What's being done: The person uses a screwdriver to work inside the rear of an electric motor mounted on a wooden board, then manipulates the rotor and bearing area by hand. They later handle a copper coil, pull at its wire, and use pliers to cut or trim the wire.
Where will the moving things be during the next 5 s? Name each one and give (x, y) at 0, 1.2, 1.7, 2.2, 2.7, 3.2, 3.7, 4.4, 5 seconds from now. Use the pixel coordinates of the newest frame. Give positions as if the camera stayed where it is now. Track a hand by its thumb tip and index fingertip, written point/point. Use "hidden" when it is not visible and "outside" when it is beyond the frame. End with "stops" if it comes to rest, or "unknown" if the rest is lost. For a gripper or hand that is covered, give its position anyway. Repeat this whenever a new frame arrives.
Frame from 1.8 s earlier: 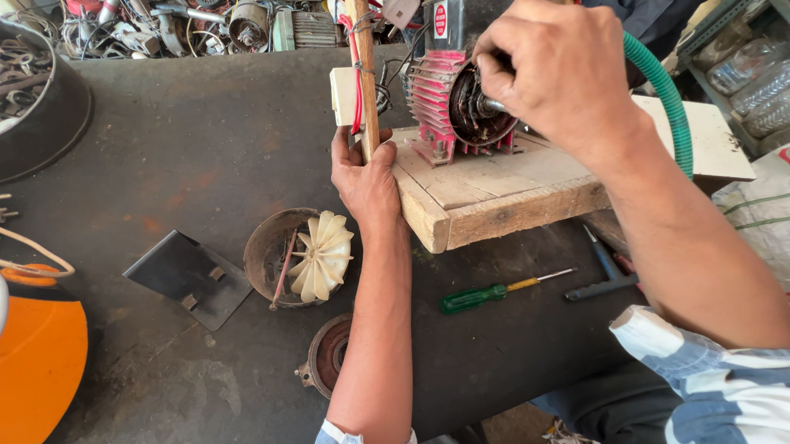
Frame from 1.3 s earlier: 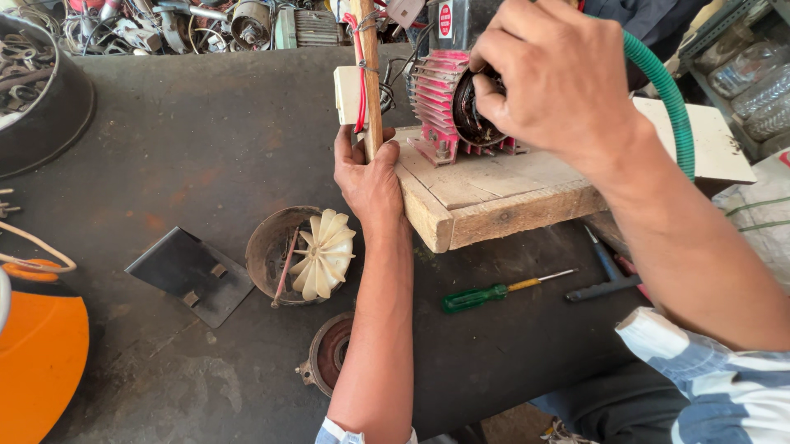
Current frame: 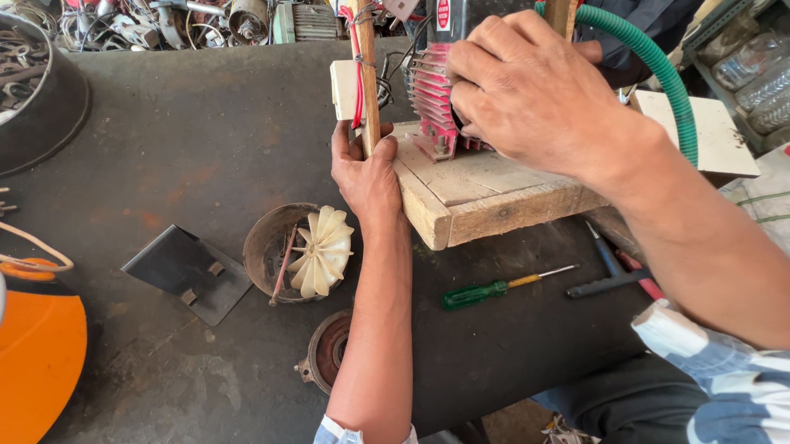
red electric motor on wooden stand: (447, 106) (461, 103) (464, 103) (468, 103) (456, 107) (469, 105) stops
left hand: (391, 136)/(346, 106) (380, 126)/(332, 92) (380, 128)/(336, 94) (384, 133)/(340, 101) (387, 129)/(340, 96) (389, 130)/(343, 99) stops
right hand: (466, 118)/(472, 90) (507, 303)/(489, 268) (507, 288)/(483, 269) (512, 294)/(498, 279) (480, 87)/(487, 80) (500, 69)/(500, 53) (510, 50)/(504, 67) (492, 81)/(495, 79) (484, 85)/(494, 79)

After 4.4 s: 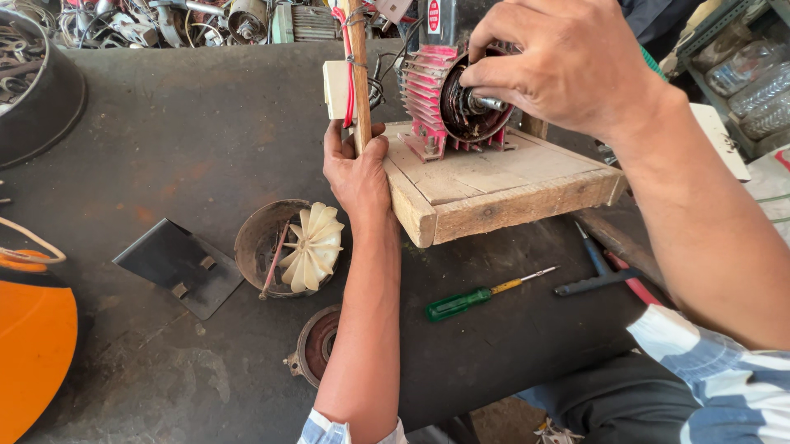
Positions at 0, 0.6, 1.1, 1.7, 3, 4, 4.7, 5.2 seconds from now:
left hand: (383, 132)/(338, 101) (382, 133)/(338, 101) (384, 134)/(341, 103) (384, 136)/(341, 103) (375, 139)/(337, 108) (368, 142)/(334, 112) (368, 143)/(340, 112) (360, 110)/(314, 109)
right hand: (482, 82)/(485, 80) (474, 86)/(484, 81) (470, 132)/(467, 105) (471, 169)/(455, 109) (503, 223)/(498, 159) (529, 223)/(517, 189) (529, 223)/(517, 193) (547, 230)/(529, 201)

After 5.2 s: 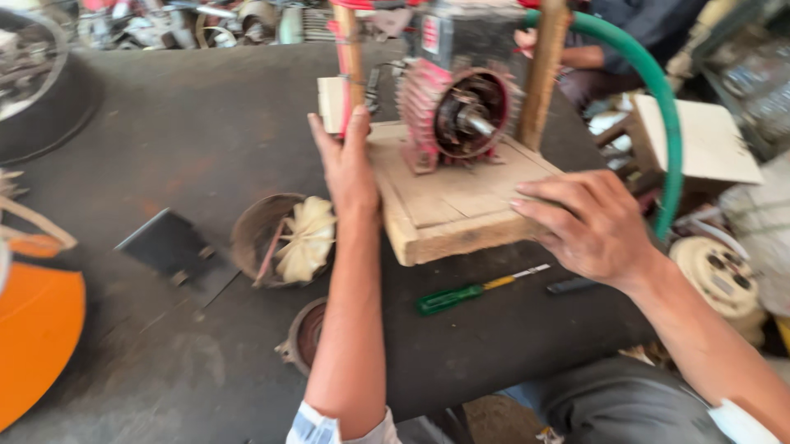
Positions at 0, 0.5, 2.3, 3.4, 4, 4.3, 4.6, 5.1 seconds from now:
red electric motor on wooden stand: (459, 121) (472, 144) (461, 174) stops
copper wire coil: hidden hidden hidden hidden (382, 193) (471, 259) (471, 294) (474, 307)
left hand: (359, 111)/(316, 108) (337, 114)/(331, 100) unknown
right hand: (539, 232)/(520, 203) (527, 269)/(512, 243) (514, 289)/(496, 251) (504, 289)/(485, 249) (489, 284)/(465, 232) (537, 265)/(525, 238) (500, 296)/(489, 265) (494, 292)/(474, 280)

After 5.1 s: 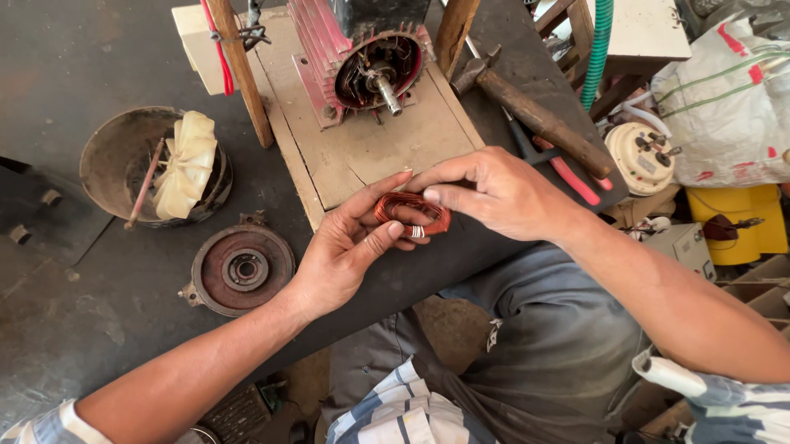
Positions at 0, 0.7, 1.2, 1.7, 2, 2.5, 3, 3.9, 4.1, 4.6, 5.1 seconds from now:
copper wire coil: (412, 215) (411, 227) (402, 229) (406, 232) (406, 238) (400, 242) (401, 243) (409, 249) stops
left hand: (399, 227)/(409, 175) (402, 242)/(409, 189) (401, 243)/(410, 191) (400, 242)/(408, 197) (400, 250)/(407, 198) (403, 243)/(408, 205) (406, 249)/(409, 204) (410, 253)/(415, 204) (410, 250)/(420, 201) (412, 248)/(428, 194) (413, 252)/(423, 199)
right hand: (431, 196)/(410, 187) (446, 225)/(426, 200) (429, 233)/(422, 206) (434, 215)/(421, 202) (433, 234)/(414, 220) (432, 224)/(414, 215) (423, 235)/(415, 223) (433, 240)/(434, 228) (436, 238)/(440, 227) (440, 233)/(441, 225) (432, 233)/(432, 239)

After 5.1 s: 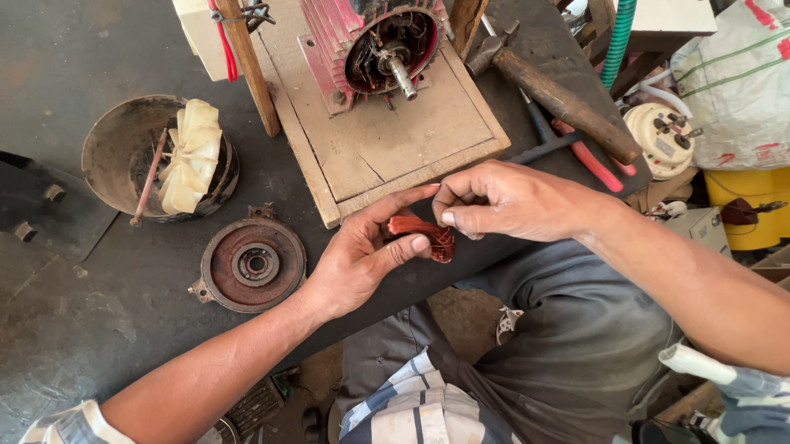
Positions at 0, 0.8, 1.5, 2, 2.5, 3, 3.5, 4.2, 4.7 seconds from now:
left hand: (427, 243)/(435, 188) (415, 232)/(425, 181) (410, 233)/(417, 170) (413, 236)/(418, 173) (413, 239)/(414, 174) (413, 237)/(415, 176) (416, 239)/(415, 178) (414, 234)/(417, 180) (410, 235)/(413, 181)
right hand: (446, 223)/(445, 229) (449, 214)/(441, 204) (451, 237)/(419, 213) (444, 234)/(427, 214) (436, 241)/(432, 217) (450, 213)/(442, 207) (462, 223)/(439, 223) (441, 228)/(445, 214) (439, 247)/(434, 235)

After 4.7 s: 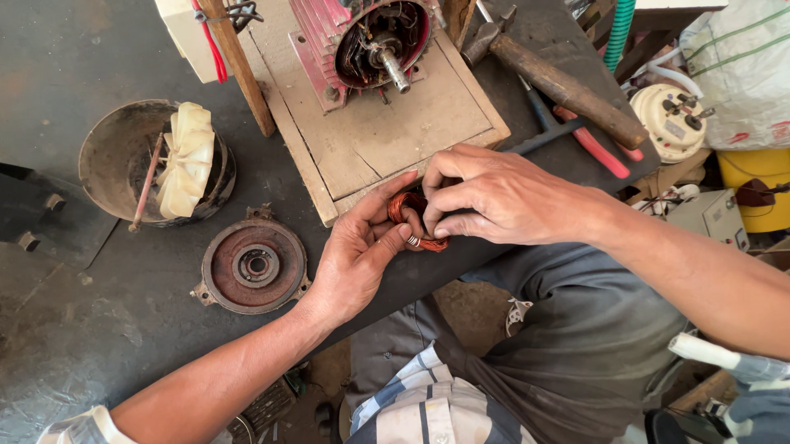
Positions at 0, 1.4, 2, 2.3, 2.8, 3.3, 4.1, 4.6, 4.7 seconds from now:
copper wire coil: (415, 222) (421, 224) (416, 232) (410, 245) (393, 291) (390, 286) (391, 287) (431, 263) (431, 263)
left hand: (412, 229)/(413, 175) (409, 231)/(409, 173) (405, 238)/(421, 185) (420, 243)/(426, 210) (432, 272)/(439, 273) (431, 291)/(425, 304) (432, 267)/(450, 276) (459, 249)/(463, 264) (461, 249)/(459, 267)
right hand: (441, 241)/(437, 229) (489, 235)/(486, 215) (462, 210)/(450, 205) (456, 219)/(441, 214) (487, 190)/(483, 175) (491, 195)/(482, 181) (544, 178)/(538, 140) (533, 178)/(515, 174) (528, 174)/(512, 171)

